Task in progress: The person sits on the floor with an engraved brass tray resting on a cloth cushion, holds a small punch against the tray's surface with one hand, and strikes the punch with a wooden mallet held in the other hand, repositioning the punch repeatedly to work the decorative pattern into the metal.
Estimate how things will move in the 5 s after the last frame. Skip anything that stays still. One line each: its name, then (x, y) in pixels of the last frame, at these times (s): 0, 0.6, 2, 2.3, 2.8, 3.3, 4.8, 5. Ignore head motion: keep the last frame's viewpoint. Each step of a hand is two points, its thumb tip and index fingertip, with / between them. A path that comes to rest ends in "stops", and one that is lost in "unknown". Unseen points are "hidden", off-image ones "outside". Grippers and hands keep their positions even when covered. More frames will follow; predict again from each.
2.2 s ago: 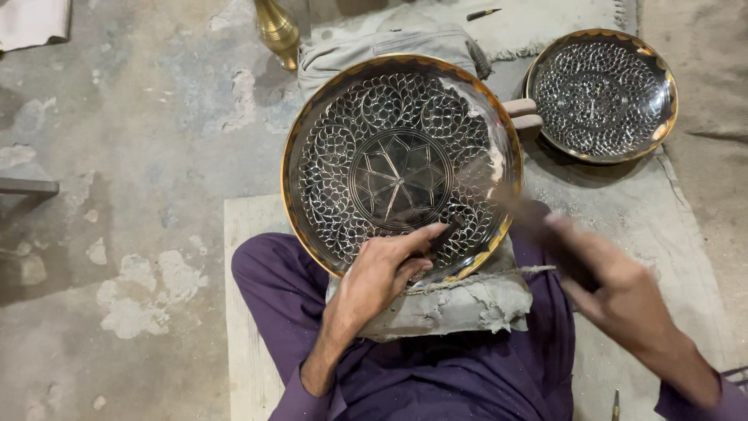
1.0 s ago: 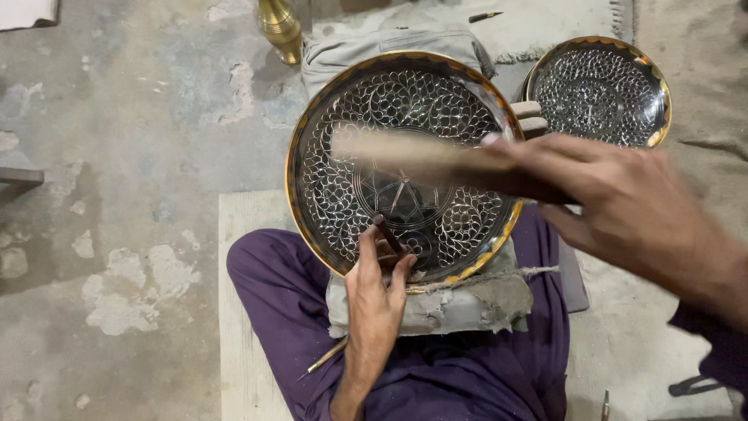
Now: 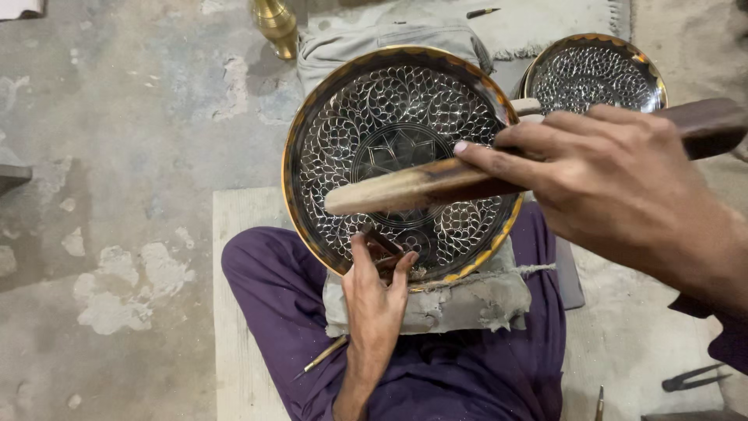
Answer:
flat wooden mallet: (514, 166) (484, 165) (544, 272) (544, 289) (574, 294) (537, 304) (561, 310) (568, 314)
small dark metal punch: (385, 243) (386, 240) (448, 254) (450, 251) (462, 258) (453, 251) (473, 267) (476, 279)
left hand: (410, 252)/(381, 235) (410, 252)/(384, 232) (431, 274)/(468, 236) (430, 267)/(469, 235) (434, 273)/(469, 246) (436, 267)/(472, 238) (447, 278)/(485, 253) (439, 277)/(480, 263)
right hand: (525, 172)/(471, 147) (505, 177)/(454, 148) (576, 314)/(586, 267) (561, 338)/(570, 285) (562, 329)/(591, 293) (558, 342)/(566, 293) (573, 344)/(594, 301) (572, 346)/(597, 308)

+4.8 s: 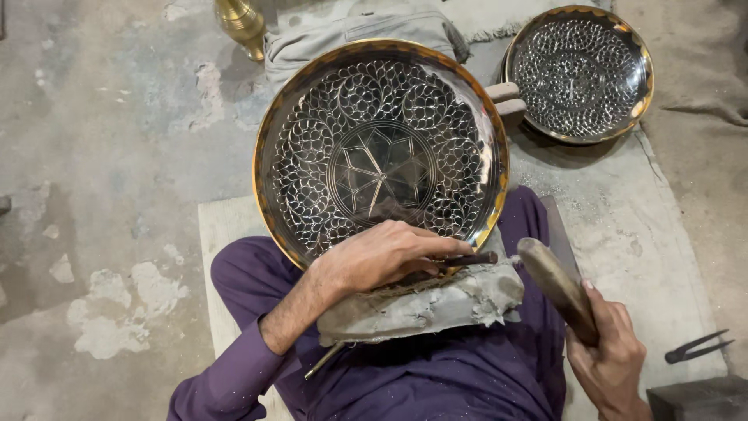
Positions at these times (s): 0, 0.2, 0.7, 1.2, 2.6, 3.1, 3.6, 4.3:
flat wooden mallet: (560, 292) (567, 295) (548, 295) (559, 290) (513, 151) (514, 164) (537, 220) (610, 260)
small dark metal punch: (465, 260) (471, 271) (468, 269) (464, 261) (385, 227) (391, 224) (425, 229) (441, 224)
left hand: (441, 273)/(476, 245) (433, 273)/(473, 254) (433, 273)/(471, 254) (427, 267)/(467, 245) (405, 249)/(376, 216) (406, 248)/(383, 212) (420, 257)/(424, 215) (431, 253)/(445, 209)
right hand: (574, 325)/(592, 280) (574, 327)/(595, 288) (558, 323)/(573, 289) (562, 313)/(573, 283) (520, 171)/(468, 135) (520, 184)/(476, 132) (556, 246)/(548, 191) (558, 297)/(590, 258)

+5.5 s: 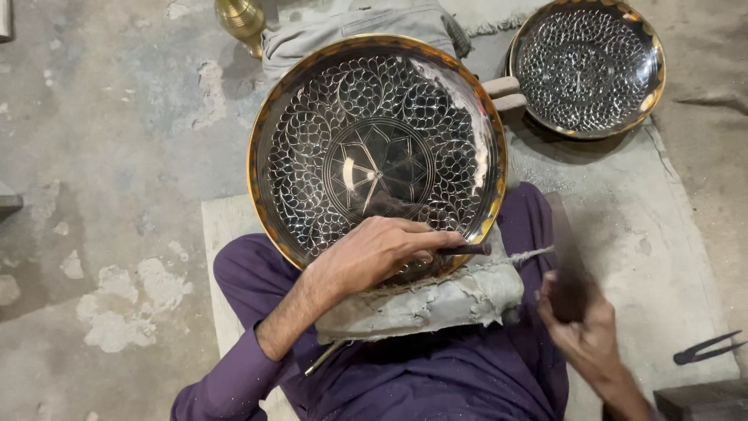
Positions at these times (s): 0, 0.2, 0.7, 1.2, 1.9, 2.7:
flat wooden mallet: (570, 263) (609, 227) (576, 208) (516, 210) (429, 170) (472, 166)
small dark metal punch: (462, 249) (440, 240) (434, 230) (409, 221) (376, 229) (387, 223)
left hand: (429, 261)/(462, 234) (429, 252)/(455, 221) (422, 250)/(442, 214) (402, 243)/(403, 202) (397, 242)/(368, 218) (406, 243)/(380, 208)
right hand: (542, 296)/(554, 271) (552, 281)/(573, 249) (559, 265)/(572, 223) (557, 270)/(558, 217) (502, 185)/(464, 136) (487, 178)/(444, 149)

